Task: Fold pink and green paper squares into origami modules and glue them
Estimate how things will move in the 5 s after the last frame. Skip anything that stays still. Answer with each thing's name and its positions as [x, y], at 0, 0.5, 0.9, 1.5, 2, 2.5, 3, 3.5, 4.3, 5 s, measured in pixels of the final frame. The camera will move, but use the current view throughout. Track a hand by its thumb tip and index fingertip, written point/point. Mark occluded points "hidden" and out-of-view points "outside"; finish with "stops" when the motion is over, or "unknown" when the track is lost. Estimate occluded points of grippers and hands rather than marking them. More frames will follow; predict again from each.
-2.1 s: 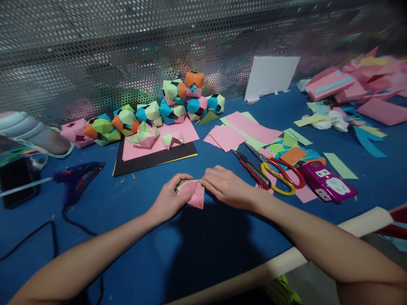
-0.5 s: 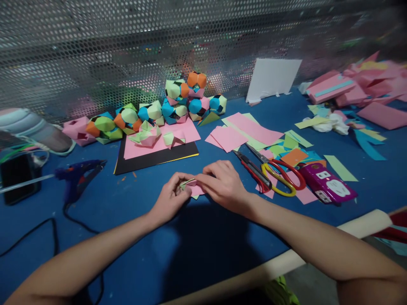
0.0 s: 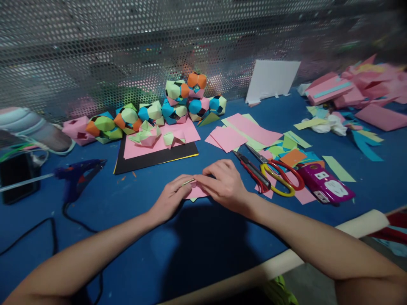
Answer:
pink and green origami module: [195, 190] [193, 195] [193, 192] [192, 189] [193, 189] [194, 190] [190, 183] [191, 187] [192, 192] [188, 185]
left hand: [191, 183]/[201, 183] [187, 178]/[197, 190] [185, 174]/[200, 180] [192, 181]/[192, 193] [191, 184]/[193, 182] [192, 188]/[188, 186] [187, 182]/[179, 185] [190, 181]/[189, 182] [189, 188]/[184, 189] [183, 182]/[180, 184]
right hand: [200, 180]/[195, 179] [198, 182]/[192, 181] [199, 178]/[194, 180] [195, 183]/[193, 178] [195, 181]/[202, 189] [196, 182]/[197, 187] [192, 187]/[202, 190] [198, 182]/[207, 190] [196, 182]/[196, 180] [201, 171]/[199, 179]

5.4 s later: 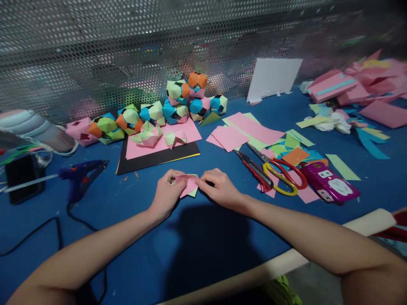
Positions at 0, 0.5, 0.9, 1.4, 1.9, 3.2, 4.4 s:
left hand: [186, 181]/[182, 182] [189, 183]/[185, 183] [186, 180]/[180, 181] [184, 182]/[180, 179] [188, 187]/[185, 184] [186, 186]/[187, 178] [193, 187]/[189, 186]
right hand: [196, 180]/[203, 190] [198, 181]/[208, 191] [203, 174]/[204, 188] [196, 182]/[198, 187] [195, 180]/[196, 184] [195, 181]/[199, 185] [199, 185]/[198, 187]

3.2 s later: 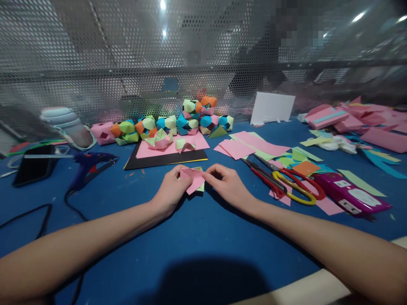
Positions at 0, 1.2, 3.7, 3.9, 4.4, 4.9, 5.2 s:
pink and green origami module: [195, 180] [200, 187] hidden hidden hidden [171, 197] [188, 207]
blue hot glue gun: [90, 162] hidden hidden [110, 162] [165, 162] [204, 167] [202, 174]

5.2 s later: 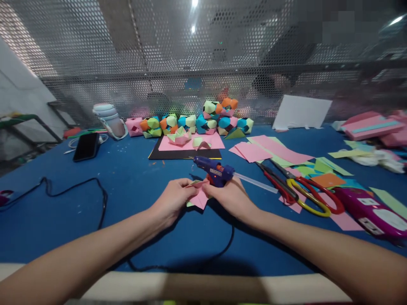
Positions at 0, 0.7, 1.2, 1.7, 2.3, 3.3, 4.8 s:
pink and green origami module: [199, 195] [187, 185] [185, 189] [185, 190] [185, 191] [186, 191] [183, 185]
blue hot glue gun: [215, 171] [222, 179] [210, 190] [209, 194] [208, 195] [208, 195] [219, 179]
left hand: [201, 192]/[200, 190] [186, 181]/[184, 184] [184, 182]/[183, 187] [186, 181]/[184, 188] [186, 182]/[185, 188] [187, 182]/[185, 189] [180, 181]/[180, 185]
right hand: [205, 184]/[204, 187] [210, 187]/[213, 185] [208, 197]/[212, 200] [209, 200]/[210, 202] [209, 201]/[210, 202] [211, 202]/[210, 201] [209, 188]/[215, 195]

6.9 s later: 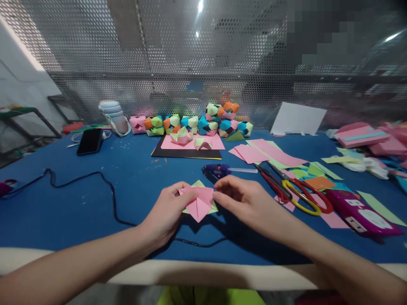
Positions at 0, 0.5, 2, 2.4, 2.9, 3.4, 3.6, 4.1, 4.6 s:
pink and green origami module: [199, 202] [204, 209] [206, 214] [201, 205] [204, 203] [204, 203] [201, 202] [196, 190] [191, 185]
left hand: [201, 192]/[195, 198] [205, 197]/[202, 202] [205, 198]/[205, 203] [200, 191]/[199, 197] [201, 193]/[196, 201] [203, 194]/[202, 194] [202, 192]/[198, 201] [200, 183]/[196, 187] [195, 179]/[192, 182]
right hand: [214, 193]/[216, 199] [207, 197]/[209, 199] [210, 197]/[208, 205] [209, 193]/[208, 201] [210, 193]/[206, 188] [209, 194]/[213, 203] [208, 192]/[209, 201] [216, 187]/[222, 200] [214, 179]/[218, 184]

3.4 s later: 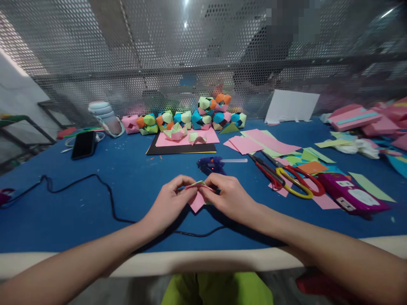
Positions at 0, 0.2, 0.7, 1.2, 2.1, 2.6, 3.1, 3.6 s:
pink and green origami module: [198, 196] [195, 195] [189, 184] [186, 180] [183, 181] stops
blue hot glue gun: [211, 164] [211, 164] [211, 164] [211, 166] [206, 178] stops
left hand: [196, 188]/[195, 188] [196, 185]/[192, 194] [193, 178]/[190, 181] [189, 174]/[186, 177] [188, 175]/[184, 181] stops
right hand: [202, 187]/[207, 195] [201, 185]/[203, 194] [208, 180]/[215, 192] [208, 173]/[213, 177] [206, 185]/[210, 186] stops

